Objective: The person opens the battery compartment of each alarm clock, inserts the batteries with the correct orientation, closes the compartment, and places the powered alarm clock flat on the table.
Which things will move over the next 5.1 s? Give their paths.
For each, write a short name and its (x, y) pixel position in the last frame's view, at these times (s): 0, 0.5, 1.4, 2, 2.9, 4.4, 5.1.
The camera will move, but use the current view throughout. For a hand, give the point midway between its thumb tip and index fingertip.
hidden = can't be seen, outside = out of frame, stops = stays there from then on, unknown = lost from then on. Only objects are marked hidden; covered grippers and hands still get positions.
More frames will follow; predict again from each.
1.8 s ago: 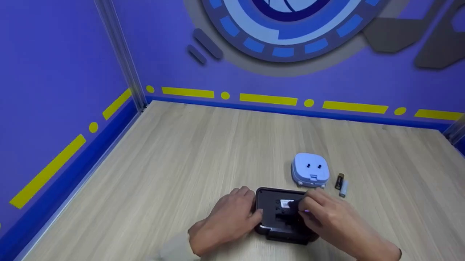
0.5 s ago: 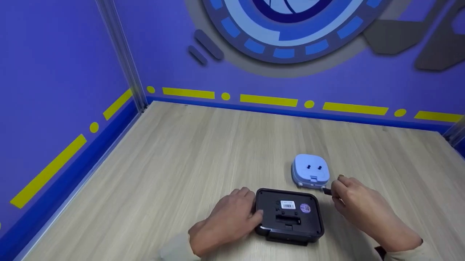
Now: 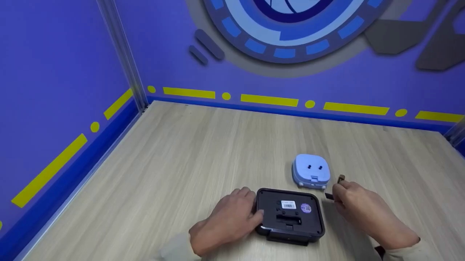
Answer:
black battery compartment cover: (330, 196) (330, 202) (329, 204) (328, 203) (335, 205) stops
right hand: (338, 206) (337, 208) (336, 210) (332, 209) (331, 201) (343, 174) (353, 185)

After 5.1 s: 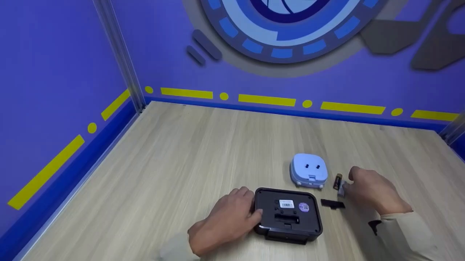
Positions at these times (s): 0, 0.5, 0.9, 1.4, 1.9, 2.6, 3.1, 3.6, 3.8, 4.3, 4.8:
light blue-gray battery: (342, 188) (342, 189) (345, 187) (351, 186) (351, 182) (350, 179) (345, 179) (338, 184) (336, 185) (332, 189) (328, 191)
right hand: (351, 184) (349, 188) (352, 189) (357, 190) (355, 187) (353, 185) (347, 185) (338, 189) (336, 190) (333, 194) (329, 196)

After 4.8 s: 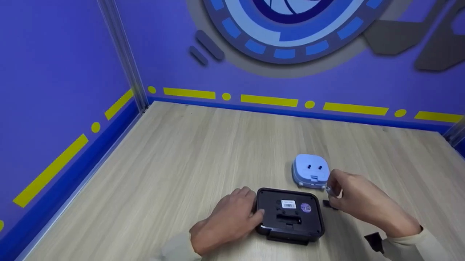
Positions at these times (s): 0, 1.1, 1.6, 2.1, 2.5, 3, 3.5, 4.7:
light blue-gray battery: (330, 191) (318, 198) (314, 199) (310, 201) (309, 202) (308, 205) (302, 209) (294, 217)
right hand: (331, 197) (319, 202) (317, 204) (312, 206) (310, 208) (309, 210) (304, 212) (296, 223)

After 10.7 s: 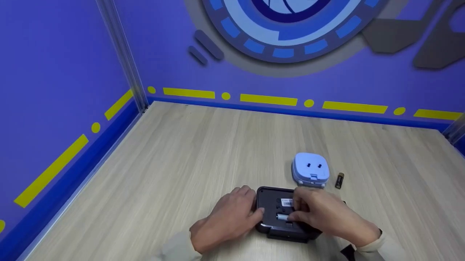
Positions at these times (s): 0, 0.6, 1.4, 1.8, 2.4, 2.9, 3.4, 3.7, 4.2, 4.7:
black battery compartment cover: hidden hidden (329, 202) (331, 202) (328, 198) (326, 195) (325, 195) (324, 196) (322, 192) (317, 190)
right hand: (294, 215) (303, 203) (335, 202) (338, 203) (335, 204) (334, 201) (334, 198) (334, 199) (332, 198) (326, 197)

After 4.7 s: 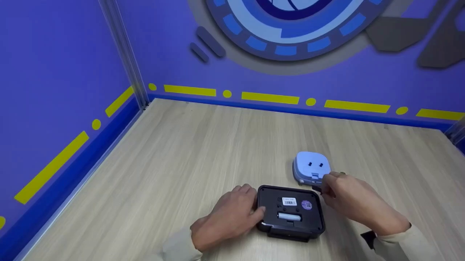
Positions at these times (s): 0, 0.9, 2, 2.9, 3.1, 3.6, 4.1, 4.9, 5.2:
black battery compartment cover: (318, 189) (293, 201) (287, 210) stops
right hand: (328, 196) (304, 206) (299, 219) stops

